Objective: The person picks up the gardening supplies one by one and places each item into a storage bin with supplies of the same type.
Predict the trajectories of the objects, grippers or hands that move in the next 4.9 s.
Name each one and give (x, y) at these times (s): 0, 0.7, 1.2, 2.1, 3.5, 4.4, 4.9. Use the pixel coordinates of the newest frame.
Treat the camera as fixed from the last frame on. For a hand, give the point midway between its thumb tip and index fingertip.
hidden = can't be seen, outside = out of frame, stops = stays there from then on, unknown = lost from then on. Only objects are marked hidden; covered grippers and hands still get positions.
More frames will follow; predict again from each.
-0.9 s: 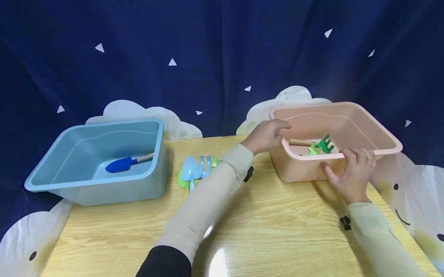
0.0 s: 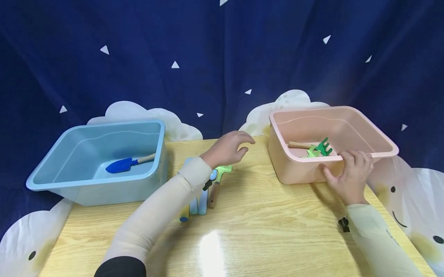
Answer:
light green rake with brown wooden handle: (217, 183) (217, 183) (217, 183) (217, 183) (228, 176) (238, 175) (239, 177)
left hand: (252, 145) (232, 160) (224, 175) (220, 182) (230, 180) stops

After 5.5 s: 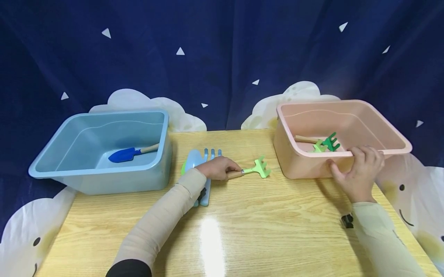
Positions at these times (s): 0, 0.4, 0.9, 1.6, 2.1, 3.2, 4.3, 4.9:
light green rake with brown wooden handle: (244, 172) (244, 172) (247, 173) (247, 174) (246, 171) (248, 154) (254, 131) (267, 127)
left hand: (241, 175) (242, 174) (244, 175) (242, 175) (238, 172) (238, 158) (243, 137) (254, 133)

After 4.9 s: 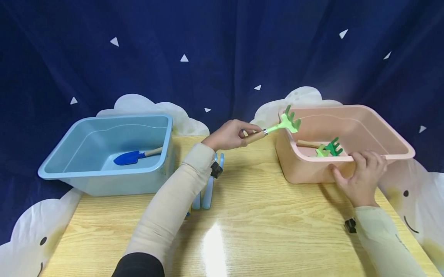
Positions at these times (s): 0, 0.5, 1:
light green rake with brown wooden handle: (268, 131) (277, 128) (298, 124)
left hand: (255, 137) (264, 135) (282, 128)

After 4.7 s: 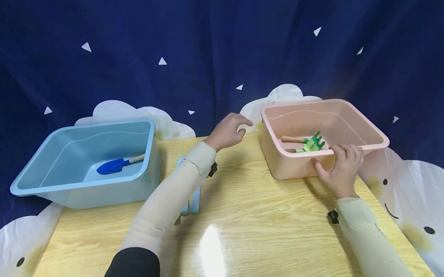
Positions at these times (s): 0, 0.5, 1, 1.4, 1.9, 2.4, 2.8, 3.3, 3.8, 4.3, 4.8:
light blue garden fork: (196, 196) (196, 196) (196, 196) (191, 179) (191, 181) (192, 180) (202, 176) (212, 170) (216, 172) stops
left hand: (250, 128) (238, 148) (210, 178) (209, 182) (204, 191) (206, 186) (210, 184) (217, 177) stops

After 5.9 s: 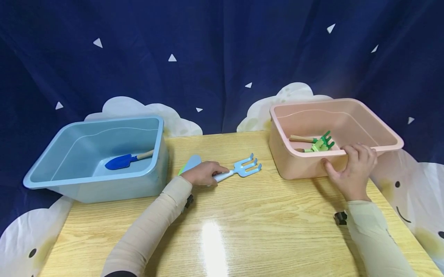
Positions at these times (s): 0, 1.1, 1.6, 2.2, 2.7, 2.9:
light blue garden fork: (232, 172) (233, 173) (236, 161) (232, 139) (235, 126) (239, 121)
left hand: (225, 178) (224, 174) (227, 166) (221, 145) (227, 132) (230, 128)

